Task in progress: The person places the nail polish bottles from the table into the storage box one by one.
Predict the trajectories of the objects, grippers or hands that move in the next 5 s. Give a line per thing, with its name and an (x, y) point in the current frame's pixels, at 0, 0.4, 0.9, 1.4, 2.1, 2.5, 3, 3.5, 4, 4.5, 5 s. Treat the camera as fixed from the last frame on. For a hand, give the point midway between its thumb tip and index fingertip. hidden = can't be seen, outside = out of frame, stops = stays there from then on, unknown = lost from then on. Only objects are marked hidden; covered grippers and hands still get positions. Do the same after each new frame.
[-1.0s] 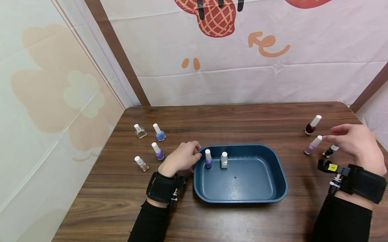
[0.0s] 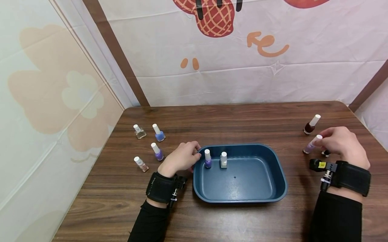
lilac nail polish bottle: (312, 145) (312, 144) (312, 144) (309, 143) (305, 139) (300, 137) (293, 135) (290, 134) (287, 133) (283, 133) (281, 134)
right hand: (310, 139) (308, 142) (307, 144) (303, 140) (299, 135) (295, 134) (287, 132) (284, 129) (280, 130) (276, 130) (274, 130)

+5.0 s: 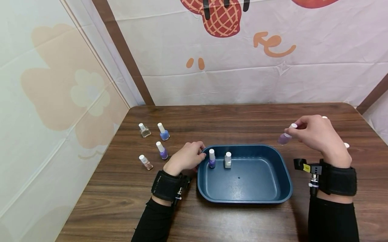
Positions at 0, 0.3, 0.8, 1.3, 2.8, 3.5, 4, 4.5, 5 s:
lilac nail polish bottle: (287, 135) (283, 135) (275, 137) (268, 140) (251, 148) (246, 152) (244, 154) (243, 157) (241, 158)
right hand: (280, 131) (276, 132) (269, 133) (261, 135) (244, 145) (242, 148) (239, 152) stops

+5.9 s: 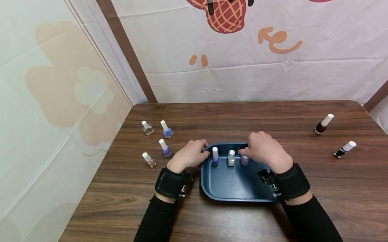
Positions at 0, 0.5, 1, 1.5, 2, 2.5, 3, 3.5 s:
right hand: (239, 154) (238, 156) (238, 155) (238, 156) (239, 152) (239, 147) (256, 137) (299, 128)

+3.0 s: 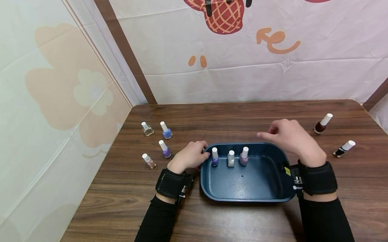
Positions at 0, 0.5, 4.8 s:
right hand: (255, 137) (298, 128) unknown

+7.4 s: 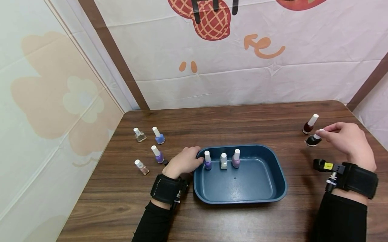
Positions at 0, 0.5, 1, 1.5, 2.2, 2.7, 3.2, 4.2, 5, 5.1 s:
black nail polish bottle: (315, 138) (304, 135) (295, 133) (286, 133) (269, 139) (262, 144) (255, 150) (250, 156) (249, 159) (248, 159)
right hand: (313, 131) (301, 128) (290, 126) (280, 126) (262, 133) (255, 139) (247, 145) (242, 152) (241, 155) (241, 155)

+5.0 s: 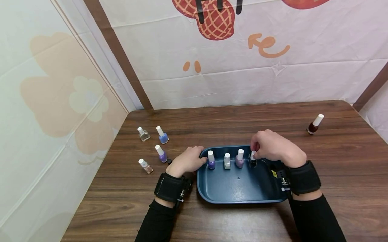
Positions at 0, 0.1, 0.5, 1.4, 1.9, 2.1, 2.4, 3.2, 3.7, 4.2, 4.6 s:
right hand: (245, 155) (245, 155) (244, 155) (245, 155) (242, 153) (241, 150) (244, 145) (277, 125) (322, 112) (323, 112) (317, 118)

